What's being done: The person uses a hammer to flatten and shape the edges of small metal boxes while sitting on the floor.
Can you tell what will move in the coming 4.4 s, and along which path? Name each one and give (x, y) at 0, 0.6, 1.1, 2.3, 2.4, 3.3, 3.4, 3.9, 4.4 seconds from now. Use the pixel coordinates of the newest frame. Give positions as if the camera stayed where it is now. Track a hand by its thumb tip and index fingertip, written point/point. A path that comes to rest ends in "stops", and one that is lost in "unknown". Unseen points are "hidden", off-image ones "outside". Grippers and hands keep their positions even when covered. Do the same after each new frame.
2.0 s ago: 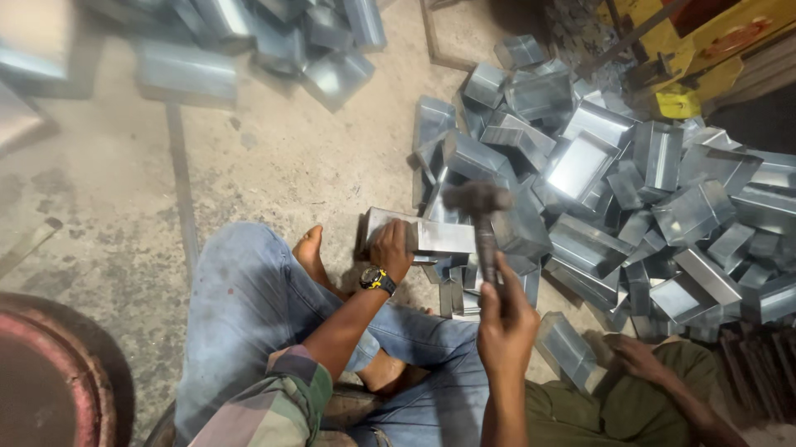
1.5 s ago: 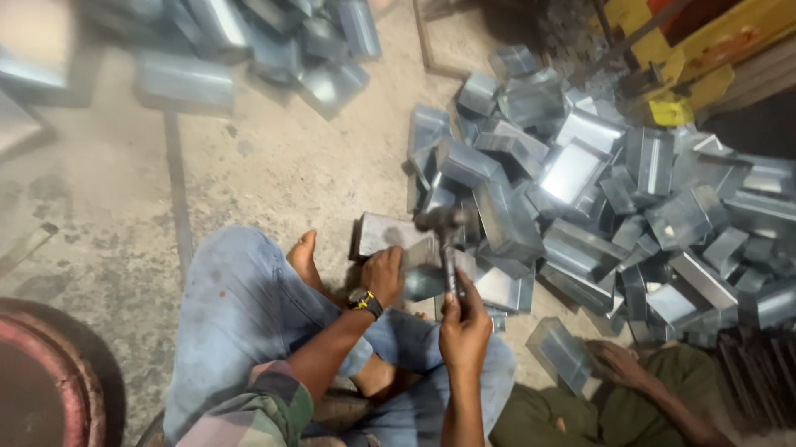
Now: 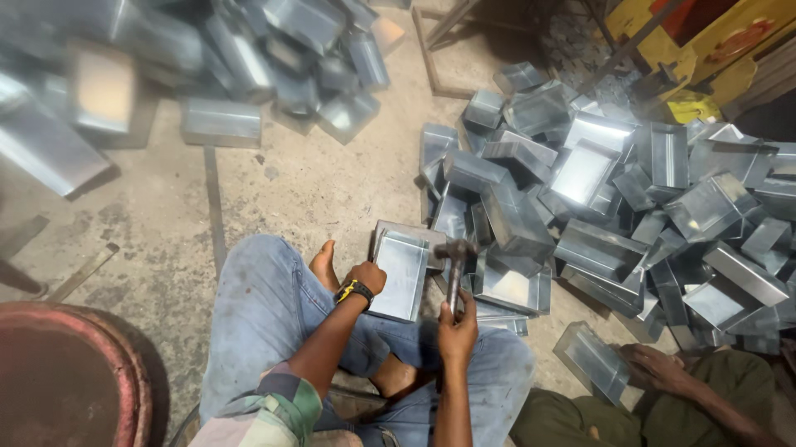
ball-peen hammer: (454, 278) (445, 320) (426, 310) (479, 318) (495, 306) (494, 271) (473, 275) (550, 297) (496, 269)
open sheet-metal box: (398, 276) (383, 257) hidden hidden hidden hidden hidden hidden hidden
open sheet-metal box: (515, 222) (515, 222) (515, 222) (407, 237) (407, 236) (425, 240) (425, 238) (408, 260) (410, 255)
left hand: (380, 272)/(374, 277) (368, 245)/(354, 247) outside (450, 266)/(451, 262) (448, 270)/(449, 267) (441, 228)/(433, 201) (441, 226)/(434, 198) (425, 254)/(419, 219) (425, 253)/(421, 217)
right hand: (444, 308)/(459, 293) (430, 319)/(431, 318) (419, 335)/(423, 313) (462, 336)/(476, 313) (472, 334)/(492, 315) (481, 293)/(470, 299) (466, 301)/(459, 309) (517, 322)/(504, 306) (482, 299)/(472, 304)

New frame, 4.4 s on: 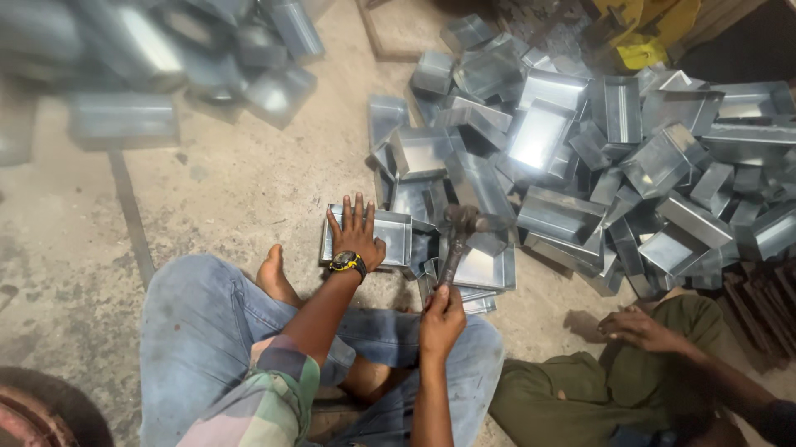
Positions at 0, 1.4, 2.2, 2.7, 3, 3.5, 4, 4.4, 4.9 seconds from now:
ball-peen hammer: (454, 251) (492, 295) (499, 291) (438, 255) (444, 260) (564, 317) (521, 262) (451, 262) (454, 266)
left hand: (378, 240)/(368, 201) (376, 242)/(365, 195) (373, 262)/(365, 211) (362, 223)/(368, 212) (365, 227)/(370, 220) (369, 247)/(368, 226) (371, 243)/(368, 225) stops
right hand: (442, 285)/(433, 291) (471, 325)/(453, 312) (467, 308)/(454, 296) (429, 282)/(426, 293) (440, 284)/(427, 292) (515, 304)/(500, 290) (487, 290)/(488, 273) (447, 290)/(439, 287) (448, 295)/(435, 283)

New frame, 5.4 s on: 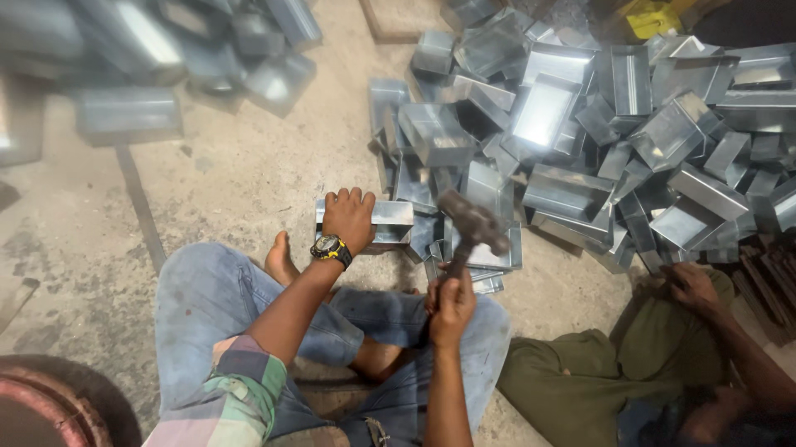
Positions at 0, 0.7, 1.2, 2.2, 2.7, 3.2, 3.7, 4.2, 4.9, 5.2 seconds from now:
ball-peen hammer: (461, 255) (471, 245) (407, 242) (444, 246) (452, 244) (382, 228) (364, 237) (370, 235) (361, 246) (401, 250)
open sheet-metal box: (364, 222) (394, 221) (378, 222) (368, 220) (379, 220) (383, 222) (382, 218) (382, 219) (381, 224) (380, 227)
left hand: (367, 222)/(367, 208) (370, 232)/(361, 214) (359, 229)/(356, 215) (345, 223)/(342, 190) (340, 236)/(332, 218) (339, 235)/(334, 214) (339, 233)/(330, 209) (337, 234)/(329, 210) (341, 238)/(330, 217) (338, 243)/(319, 224)
right hand: (455, 281)/(442, 267) (450, 294)/(483, 250) (401, 283)/(416, 248) (437, 279)/(452, 254) (422, 288)/(450, 257) (393, 268)/(399, 233) (372, 267)/(375, 237) (371, 272)/(377, 243) (365, 277)/(370, 250) (395, 283)/(409, 259)

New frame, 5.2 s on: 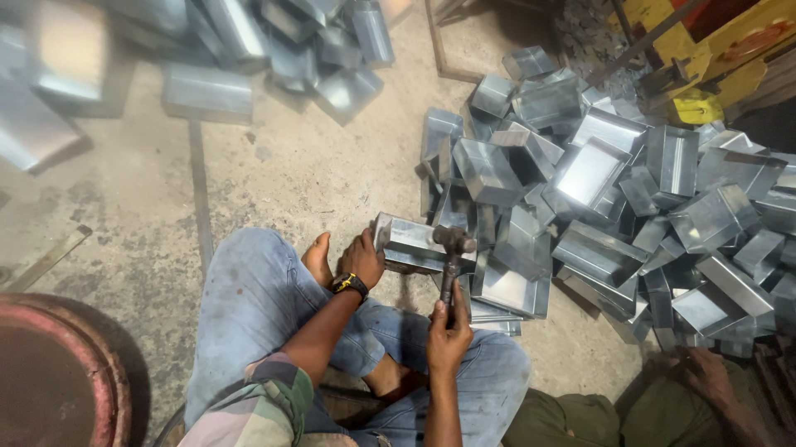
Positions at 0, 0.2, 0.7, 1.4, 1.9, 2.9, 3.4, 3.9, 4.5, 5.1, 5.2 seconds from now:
ball-peen hammer: (450, 271) (461, 274) (481, 287) (549, 288) (512, 283) (499, 290) stops
open sheet-metal box: (424, 245) (425, 244) (401, 238) (415, 241) (414, 240) (415, 240) (413, 244) (406, 234) hidden hidden hidden
left hand: (381, 251)/(368, 229) (377, 246)/(371, 240) (433, 252)/(430, 228) (434, 242)/(431, 232) (432, 239)/(432, 228) (435, 245)/(436, 226) (383, 227)/(389, 190) (372, 227)/(360, 239) (324, 120)/(304, 111) (482, 206)/(485, 181) (480, 199)/(480, 186)
right hand: (438, 301)/(456, 280) (447, 303)/(466, 283) (465, 309)/(484, 295) (520, 324)/(549, 306) (492, 318)/(512, 300) (479, 315)/(498, 300) (482, 317)/(500, 302) (488, 311)/(505, 297) (483, 311)/(500, 299) stops

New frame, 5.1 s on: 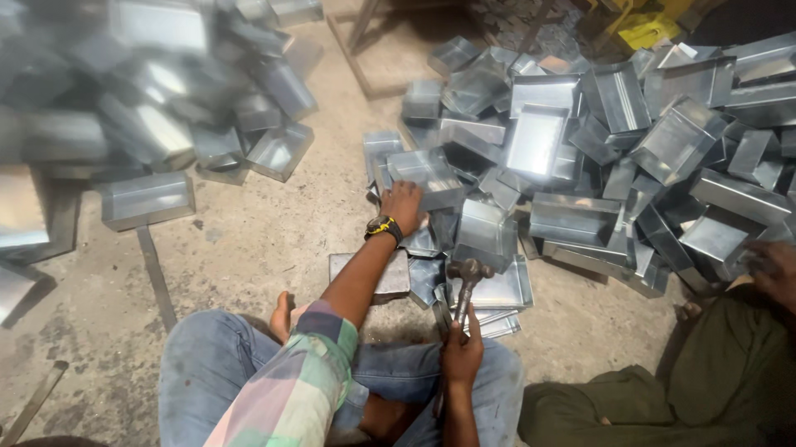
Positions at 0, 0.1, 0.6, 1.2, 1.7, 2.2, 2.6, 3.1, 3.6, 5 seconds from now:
ball-peen hammer: (464, 298) (465, 298) (464, 296) (456, 302) (484, 310) (441, 301) (431, 296) (415, 282) (453, 296) (418, 287)
open sheet-metal box: (425, 178) (425, 179) (398, 243) (373, 270) (371, 260) (370, 257) (370, 265) (362, 282) (369, 273) (367, 284)
left hand: (424, 214)/(418, 189) (420, 208)/(416, 195) (420, 285)/(418, 281) (401, 271)/(378, 242) (384, 262)/(365, 227) (380, 266)/(364, 228) (381, 275)/(366, 232) (378, 297)/(364, 252) (364, 284)/(356, 267) (386, 309)/(376, 271)
right hand: (455, 322)/(469, 304) (455, 322)/(469, 304) (454, 320)/(468, 301) (447, 328)/(461, 306) (459, 348)/(485, 325) (435, 338)/(448, 313) (424, 325)/(436, 301) (414, 316)/(423, 291) (446, 321)/(459, 301) (420, 317)/(428, 293)

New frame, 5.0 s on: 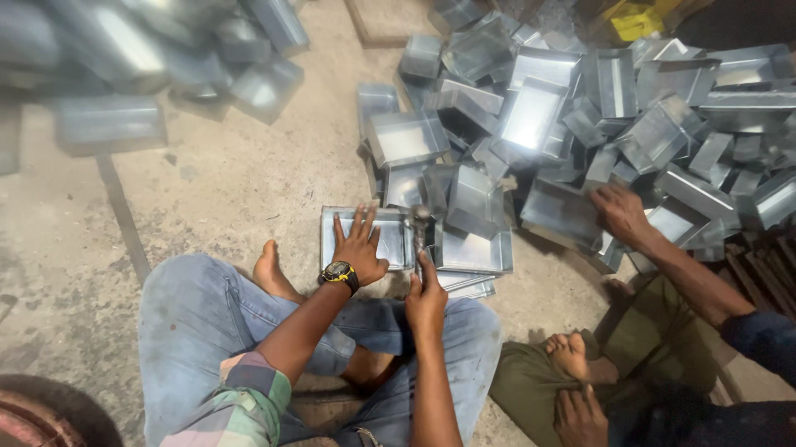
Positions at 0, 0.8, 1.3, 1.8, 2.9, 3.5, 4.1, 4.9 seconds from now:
ball-peen hammer: (420, 245) (432, 259) (523, 269) (449, 246) (509, 288) (411, 250) (367, 223) (385, 245)
open sheet-metal box: (366, 238) (371, 240) (368, 228) (371, 223) (369, 231) (374, 229) (386, 229) (385, 225)
left hand: (383, 264)/(374, 227) (367, 213)/(363, 211) (379, 236)/(377, 214) (378, 233)/(377, 212) (327, 230)/(309, 201) (349, 243)/(334, 216) (347, 243)/(335, 217) (345, 238)/(337, 214)
right hand: (420, 273)/(430, 251) (426, 288)/(436, 265) (491, 309)/(522, 290) (448, 286)/(459, 260) (487, 321)/(509, 291) (398, 281)/(415, 257) (370, 256)/(378, 219) (386, 279)/(397, 249)

